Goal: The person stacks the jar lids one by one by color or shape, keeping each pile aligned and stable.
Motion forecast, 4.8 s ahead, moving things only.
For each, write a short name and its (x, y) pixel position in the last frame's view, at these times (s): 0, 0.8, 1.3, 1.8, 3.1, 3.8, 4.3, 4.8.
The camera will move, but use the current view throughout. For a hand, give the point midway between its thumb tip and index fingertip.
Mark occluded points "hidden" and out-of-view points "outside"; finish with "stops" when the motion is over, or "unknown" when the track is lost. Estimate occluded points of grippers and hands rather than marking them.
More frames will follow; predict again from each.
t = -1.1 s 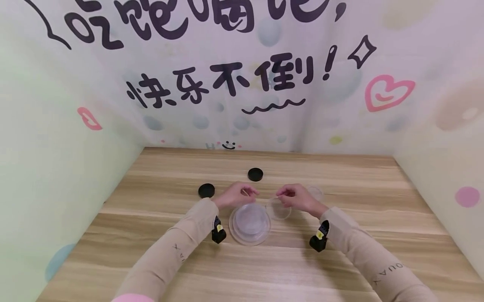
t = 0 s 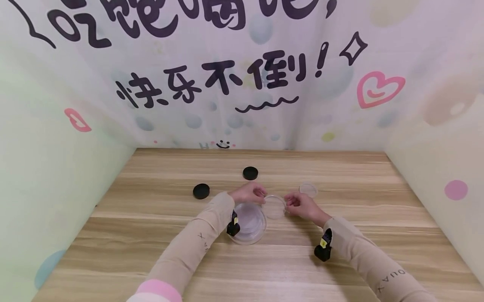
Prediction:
medium clear plastic lid: (274, 206) (274, 206) (273, 203) (271, 196) (251, 206) (246, 213) stops
left hand: (264, 198) (265, 200) (264, 196) (262, 188) (242, 196) (238, 203) stops
right hand: (284, 204) (282, 203) (282, 199) (282, 190) (258, 196) (253, 203) stops

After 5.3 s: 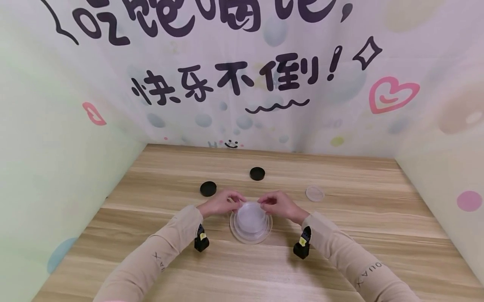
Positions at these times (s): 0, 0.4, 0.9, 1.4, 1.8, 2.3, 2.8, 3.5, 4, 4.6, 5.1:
small clear plastic lid: (315, 194) (315, 194) (315, 194) (315, 194) (315, 194) (315, 194) (316, 192) (316, 193) (314, 200) (313, 204) (312, 205)
left hand: (243, 203) (243, 202) (252, 198) (274, 190) (297, 182) (309, 183) (309, 191) (312, 196) (310, 201) (306, 202) (305, 202)
right hand: (259, 205) (262, 204) (276, 201) (294, 198) (313, 193) (325, 186) (325, 188) (321, 189) (319, 194) (316, 198) (316, 199)

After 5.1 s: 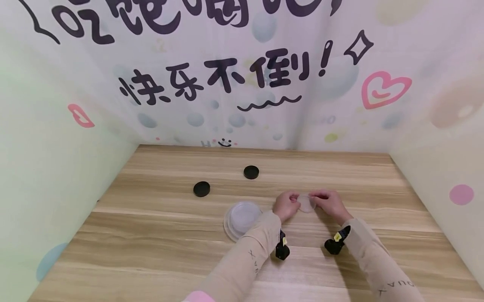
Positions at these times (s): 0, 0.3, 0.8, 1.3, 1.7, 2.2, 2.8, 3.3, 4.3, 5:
small clear plastic lid: (306, 203) (306, 202) (306, 194) (292, 185) (278, 183) (263, 191) (248, 206) (246, 211) stops
left hand: (299, 200) (299, 199) (297, 190) (284, 180) (271, 177) (256, 184) (242, 199) (240, 205) (240, 206) (235, 201)
right hand: (310, 196) (311, 194) (310, 185) (297, 178) (284, 177) (268, 185) (254, 199) (251, 205) (251, 206) (253, 202)

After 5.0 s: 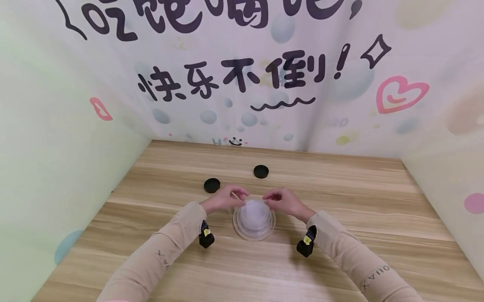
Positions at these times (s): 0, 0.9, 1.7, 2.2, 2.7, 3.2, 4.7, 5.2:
black jar lid: (212, 185) (212, 185) (212, 185) (211, 185) (212, 185) (216, 182) (246, 172) (256, 168)
left hand: (246, 199) (214, 183) (203, 182) (205, 184) (206, 185) (210, 181) (240, 171) (250, 169)
right hand: (264, 201) (241, 176) (222, 173) (219, 183) (219, 184) (222, 180) (253, 169) (261, 166)

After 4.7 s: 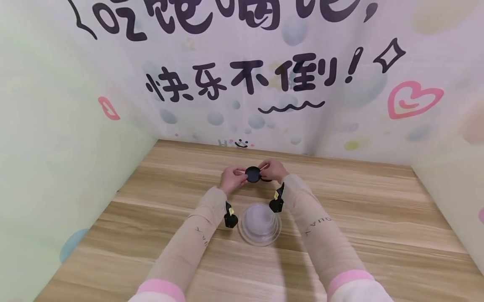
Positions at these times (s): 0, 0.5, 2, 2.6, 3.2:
black jar lid: (253, 174) (263, 171) (267, 172) (267, 172) (266, 179)
left hand: (247, 174) (256, 172) (261, 175) (261, 175) (258, 182)
right hand: (259, 171) (267, 169) (272, 170) (273, 172) (272, 177)

